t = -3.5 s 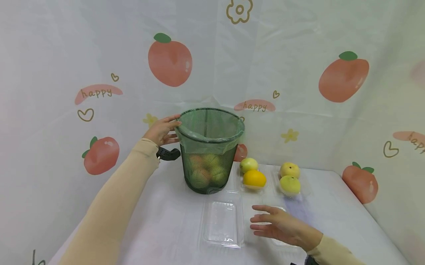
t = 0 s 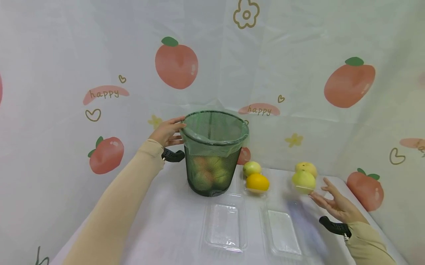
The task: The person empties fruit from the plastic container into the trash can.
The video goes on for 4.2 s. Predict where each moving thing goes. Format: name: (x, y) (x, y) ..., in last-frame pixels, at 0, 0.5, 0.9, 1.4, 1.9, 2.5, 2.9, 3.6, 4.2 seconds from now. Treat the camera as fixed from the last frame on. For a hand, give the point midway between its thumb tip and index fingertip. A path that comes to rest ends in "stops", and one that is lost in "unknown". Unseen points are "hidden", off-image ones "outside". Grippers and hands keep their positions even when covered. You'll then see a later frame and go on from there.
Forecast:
clear plastic tray: (303, 183) (298, 172) (291, 159) (283, 141) (272, 127) (265, 115) (262, 108) (254, 105) (249, 105)
yellow-green pear: (303, 182) (298, 173) (290, 160) (280, 142) (269, 129) (262, 117) (258, 113) (248, 114) (228, 132)
yellow-pink peach: (306, 169) (299, 157) (292, 143) (282, 124) (267, 111) (263, 100) (259, 96) (248, 96) (233, 108)
right hand: (327, 186) (320, 174) unknown

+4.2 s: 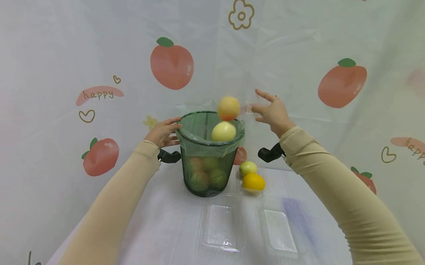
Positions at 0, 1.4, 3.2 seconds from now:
clear plastic tray: (245, 105) (283, 115) hidden
yellow-green pear: (224, 132) (215, 173) (215, 173)
right hand: (253, 97) (298, 115) unknown

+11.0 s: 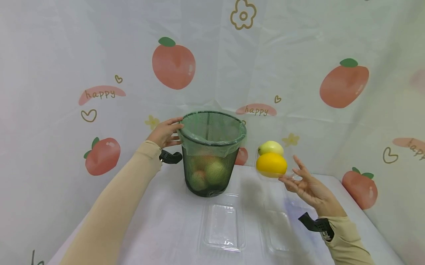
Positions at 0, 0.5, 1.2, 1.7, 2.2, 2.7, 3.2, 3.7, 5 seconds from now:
clear plastic tray: (272, 164) (276, 146) (272, 121) (266, 112) (262, 106) (253, 106) (249, 104) (257, 97) (280, 128)
bright yellow lemon: (272, 165) (275, 147) (268, 124) (262, 116) (255, 112) (247, 113) (242, 114) (221, 156) (221, 156)
pale green lemon: (271, 149) (275, 130) (272, 106) (266, 99) (259, 94) (249, 96) (244, 95) (219, 135) hidden
right hand: (294, 164) (300, 144) (293, 113) (279, 102) (268, 96) (255, 98) (249, 98) (261, 93) (295, 126)

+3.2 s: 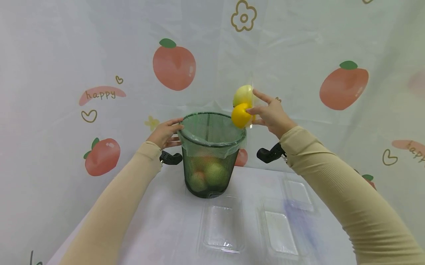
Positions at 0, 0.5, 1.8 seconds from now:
clear plastic tray: (249, 105) (257, 99) (280, 129)
bright yellow lemon: (242, 116) (221, 157) (221, 157)
pale green lemon: (244, 96) (219, 136) hidden
right hand: (250, 100) (261, 94) (295, 127)

